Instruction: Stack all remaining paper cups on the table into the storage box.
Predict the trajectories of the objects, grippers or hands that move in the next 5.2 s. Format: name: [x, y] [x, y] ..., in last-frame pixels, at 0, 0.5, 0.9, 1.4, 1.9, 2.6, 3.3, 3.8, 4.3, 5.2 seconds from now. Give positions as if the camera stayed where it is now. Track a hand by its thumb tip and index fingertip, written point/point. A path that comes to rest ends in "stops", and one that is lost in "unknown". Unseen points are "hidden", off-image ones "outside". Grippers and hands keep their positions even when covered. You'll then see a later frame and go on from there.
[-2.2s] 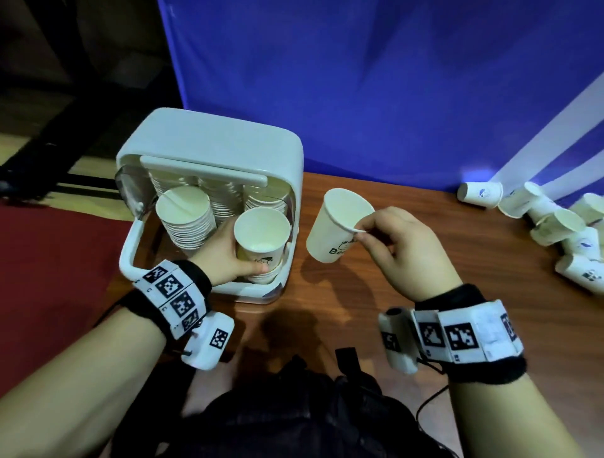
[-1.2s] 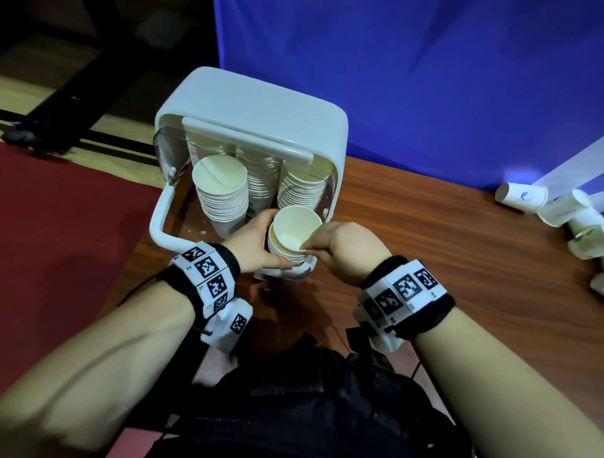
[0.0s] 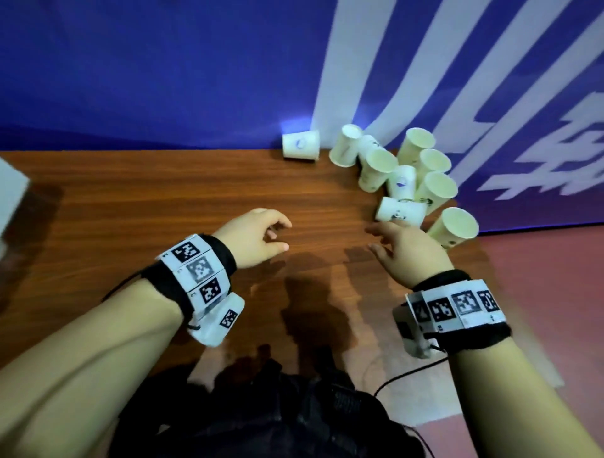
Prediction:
paper cup with panda print: [401, 211] [402, 219] [383, 223] [173, 215] outside outside hidden hidden hidden hidden
paper cup with small green mark: [453, 228] [461, 218] [451, 219] [261, 215] outside outside outside outside stops
left hand: [290, 243]/[293, 226] [409, 229]/[412, 195] [392, 236]/[383, 202] [177, 249]/[148, 190] outside outside outside outside [82, 247]/[104, 218] [315, 157]/[305, 129]
right hand: [369, 244]/[365, 230] [452, 234]/[450, 230] [455, 230]/[454, 226] [283, 220]/[284, 213] outside outside outside outside [187, 243]/[192, 227] [377, 165]/[375, 166]

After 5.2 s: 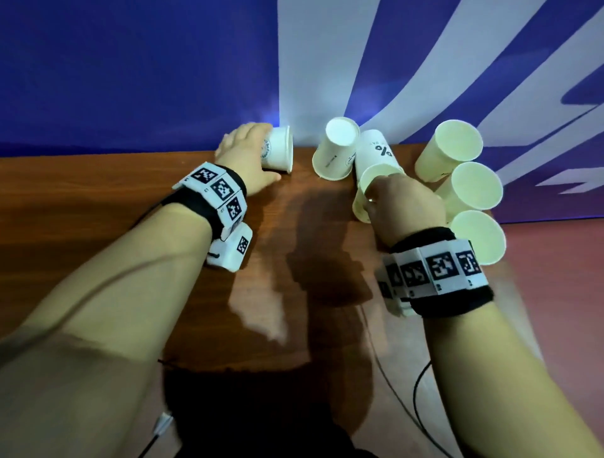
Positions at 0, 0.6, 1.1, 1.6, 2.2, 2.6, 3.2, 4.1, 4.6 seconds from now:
paper cup with blue whale logo: [276, 148] [255, 175] outside outside outside hidden hidden hidden hidden
paper cup with green leaf print: [374, 189] [329, 207] outside outside hidden outside outside stops
left hand: [280, 173]/[267, 124] [258, 214]/[235, 155] outside outside outside outside outside [346, 321]/[349, 286] [411, 204]/[406, 181]
right hand: [372, 198]/[371, 195] [349, 210]/[354, 200] outside outside unknown

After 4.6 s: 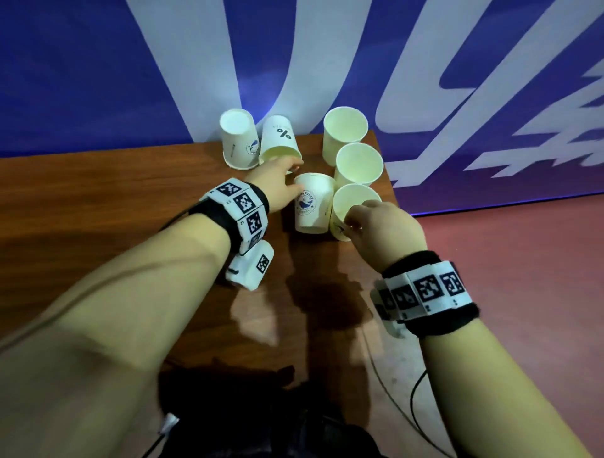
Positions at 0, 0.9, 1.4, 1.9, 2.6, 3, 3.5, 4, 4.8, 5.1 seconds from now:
paper cup with blue whale logo: [313, 202] [17, 276] outside outside hidden hidden hidden hidden hidden hidden
paper cup with black cartoon print: [351, 210] [117, 281] outside outside outside outside outside stops
paper cup with blue whale logo: [240, 139] [240, 139] [240, 139] [240, 139] [240, 139] [240, 139] [240, 139] [240, 139] [248, 143] [219, 148]
paper cup with percent sign: [279, 141] [279, 141] [279, 141] [279, 141] [279, 141] [279, 141] [279, 141] [279, 141] [300, 135] [278, 144]
left hand: [303, 184]/[302, 164] outside unknown
right hand: [350, 225]/[348, 221] [125, 299]/[135, 284] outside outside outside outside outside outside [297, 142]/[311, 158] [288, 139]/[300, 147]

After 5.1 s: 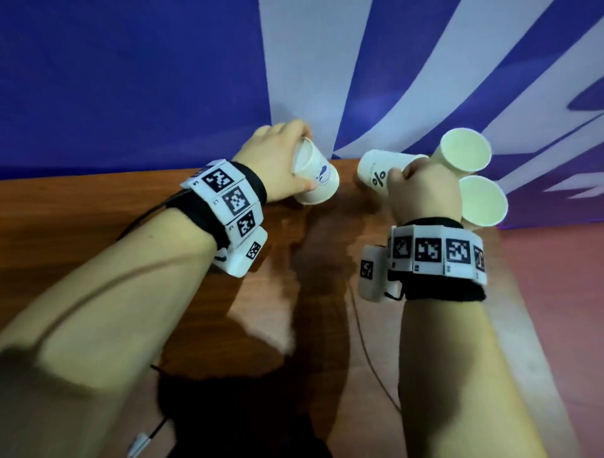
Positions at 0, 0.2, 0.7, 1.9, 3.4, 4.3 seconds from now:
paper cup with blue whale logo: [315, 173] [249, 180] outside hidden hidden hidden
paper cup with percent sign: [385, 172] [336, 183] outside hidden outside hidden
white paper cup with faint print: [481, 202] [481, 202] [481, 202] hidden hidden [454, 204]
left hand: [315, 183]/[306, 135] [238, 201]/[205, 144] outside outside outside [441, 206]/[451, 175]
right hand: [399, 168]/[406, 175] [351, 175]/[367, 182] outside outside outside [501, 249]/[494, 216]

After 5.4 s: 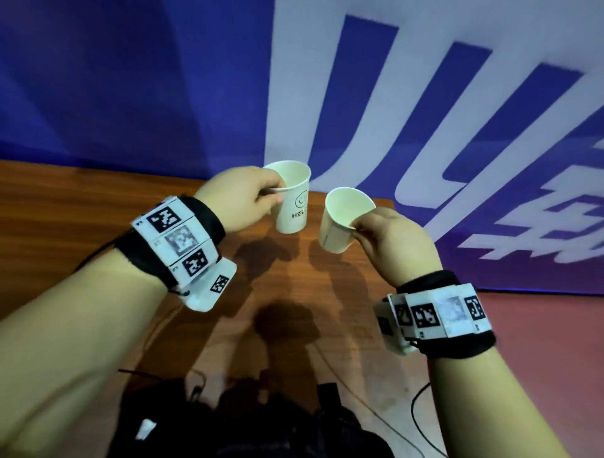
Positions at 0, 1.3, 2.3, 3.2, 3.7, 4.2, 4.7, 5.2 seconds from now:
paper cup with HELLO smiley: [290, 195] outside hidden hidden hidden hidden hidden hidden
white paper cup with faint print: [343, 219] outside outside outside outside outside stops
left hand: [283, 193]/[284, 193] outside outside outside outside outside outside outside
right hand: [351, 230]/[351, 224] outside outside outside outside outside outside outside

